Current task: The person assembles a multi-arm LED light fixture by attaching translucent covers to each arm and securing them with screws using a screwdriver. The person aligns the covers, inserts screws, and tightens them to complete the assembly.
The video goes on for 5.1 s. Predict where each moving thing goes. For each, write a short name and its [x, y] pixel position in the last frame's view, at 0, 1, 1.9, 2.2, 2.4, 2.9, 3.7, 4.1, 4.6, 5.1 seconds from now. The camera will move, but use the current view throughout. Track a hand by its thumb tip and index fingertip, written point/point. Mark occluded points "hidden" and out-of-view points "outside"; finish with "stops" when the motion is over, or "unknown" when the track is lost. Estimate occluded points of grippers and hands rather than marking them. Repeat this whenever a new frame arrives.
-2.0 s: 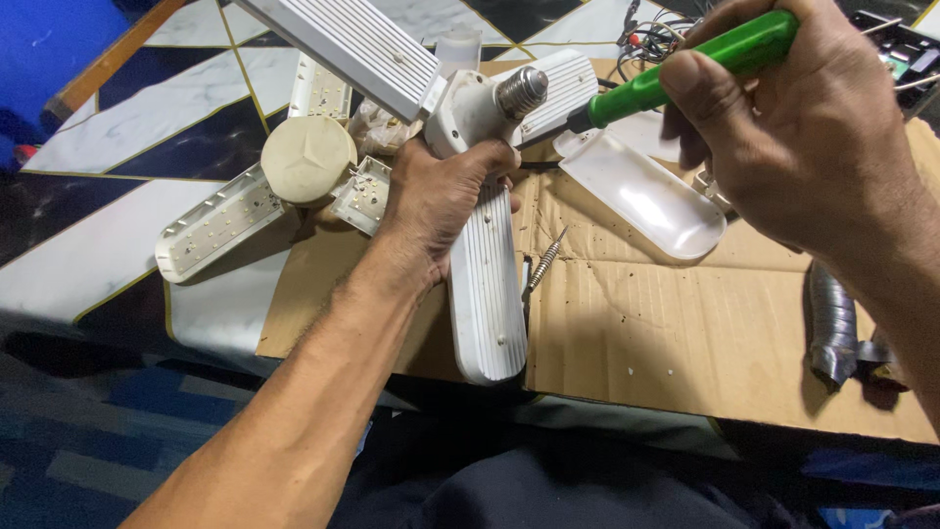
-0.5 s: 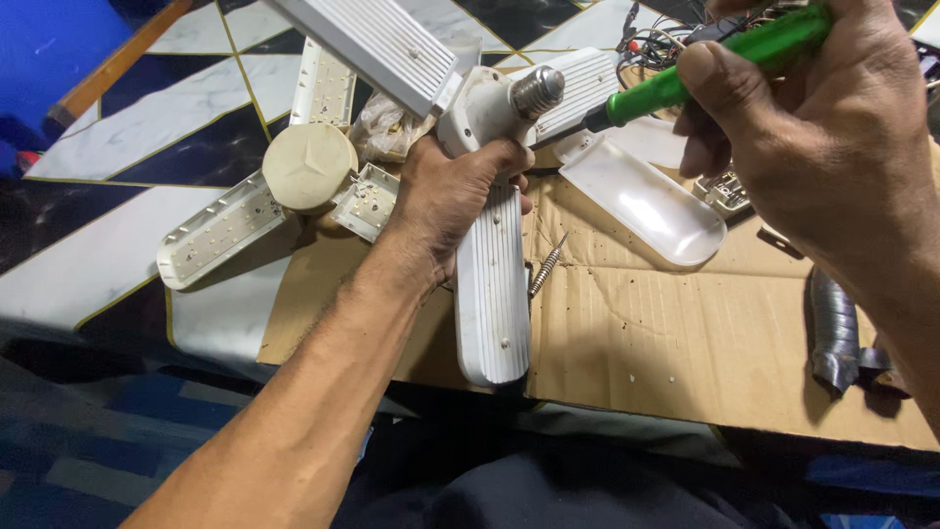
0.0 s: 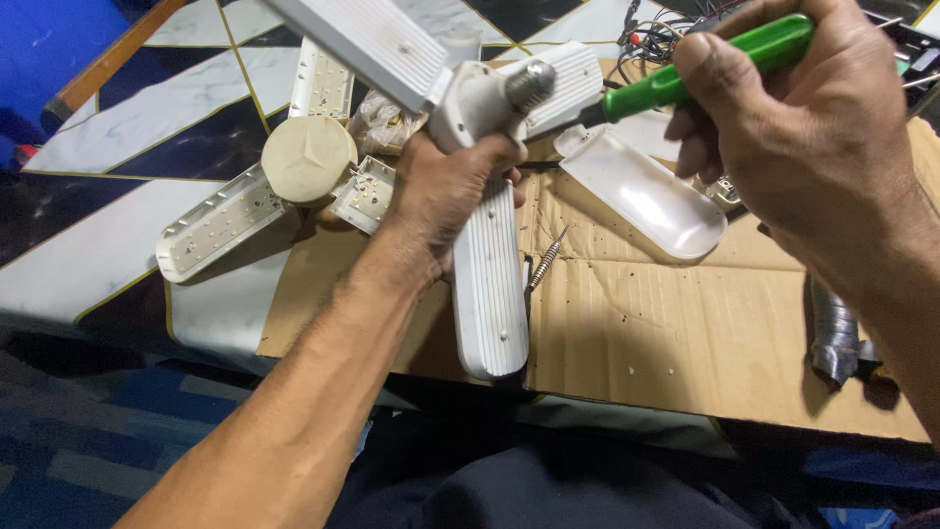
white three-arm LED lamp: [476, 112] [475, 112] [498, 123] [498, 121] [499, 121] [491, 119] [484, 114] [489, 119] [479, 108] [482, 109]
green-handled screwdriver: [664, 87] [662, 89] [696, 44] [694, 27] [699, 30] [689, 36] [683, 37] [683, 45] [660, 74] [651, 78]
left hand: [516, 154]/[508, 140] [513, 152]/[507, 138] [529, 170]/[513, 127] [524, 172]/[499, 116] [519, 172]/[499, 124] [512, 173]/[496, 125] [512, 168]/[496, 125] [515, 173]/[503, 131] [514, 138]/[503, 113] [516, 143]/[498, 105]
right hand: [688, 50]/[708, 43] [695, 46]/[706, 61] [745, 3]/[734, 27] outside/[723, 17] outside/[723, 33] outside/[717, 41] outside/[700, 48] [735, 1]/[711, 52] [725, 57]/[723, 43] [694, 68]/[701, 35]

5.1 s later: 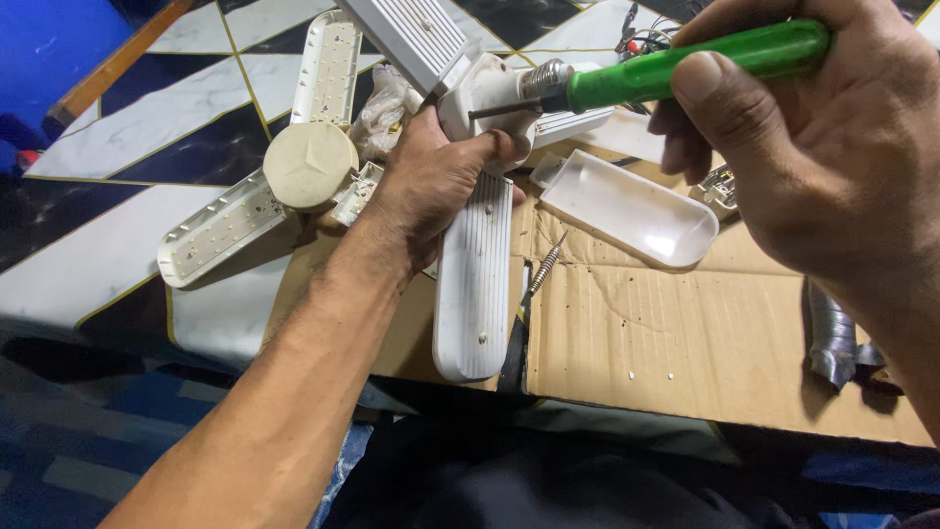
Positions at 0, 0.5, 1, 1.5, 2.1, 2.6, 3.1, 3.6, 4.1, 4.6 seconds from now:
white three-arm LED lamp: [482, 110] [486, 114] [485, 110] [486, 110] [482, 113] [468, 88] [524, 78] [528, 137] [576, 94] [586, 67]
green-handled screwdriver: [646, 78] [643, 58] [641, 58] [641, 62] [635, 64] [709, 22] [688, 143] [680, 139] [671, 135] [671, 135]
left hand: [515, 144]/[498, 107] [528, 150]/[509, 114] [520, 148]/[505, 103] [521, 150]/[506, 99] [513, 150]/[498, 102] [501, 135]/[476, 88] [523, 128]/outside [517, 150]/[586, 74] [497, 116]/[510, 55] [599, 159]/[603, 171]
right hand: [687, 67]/[695, 36] [698, 22]/[697, 60] [681, 31]/[678, 74] [682, 14]/[681, 84] [663, 32]/[672, 86] [800, 4]/[753, 41] [695, 181]/[688, 142] [792, 110]/[707, 178] [709, 230]/[665, 207] [657, 232]/[630, 228]

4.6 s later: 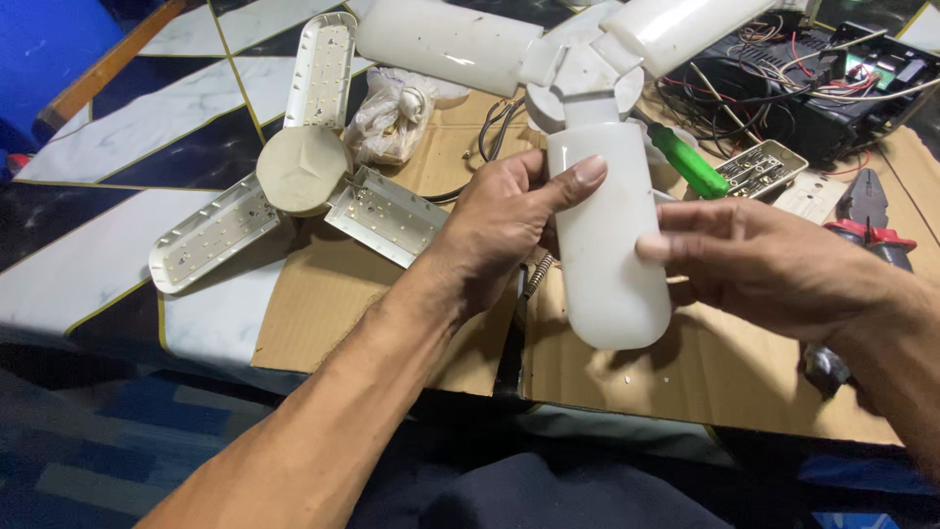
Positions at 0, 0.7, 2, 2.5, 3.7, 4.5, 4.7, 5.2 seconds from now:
white three-arm LED lamp: [585, 73] [590, 96] [576, 133] [560, 133] [557, 144] [552, 138] [549, 144] [543, 126]
left hand: [598, 167]/[601, 178] [595, 152]/[595, 173] [555, 140]/[566, 172] [541, 139]/[547, 163] [538, 151]/[534, 170] [544, 147]/[507, 136] [537, 140]/[501, 137] [532, 133]/[521, 175]
right hand: [655, 239]/[627, 234] [617, 197]/[592, 200] [828, 59]/[767, 82] [812, 66]/[765, 79] [823, 68]/[793, 79] [849, 43]/[812, 71] [804, 71]/[800, 67] [662, 130]/[708, 87]

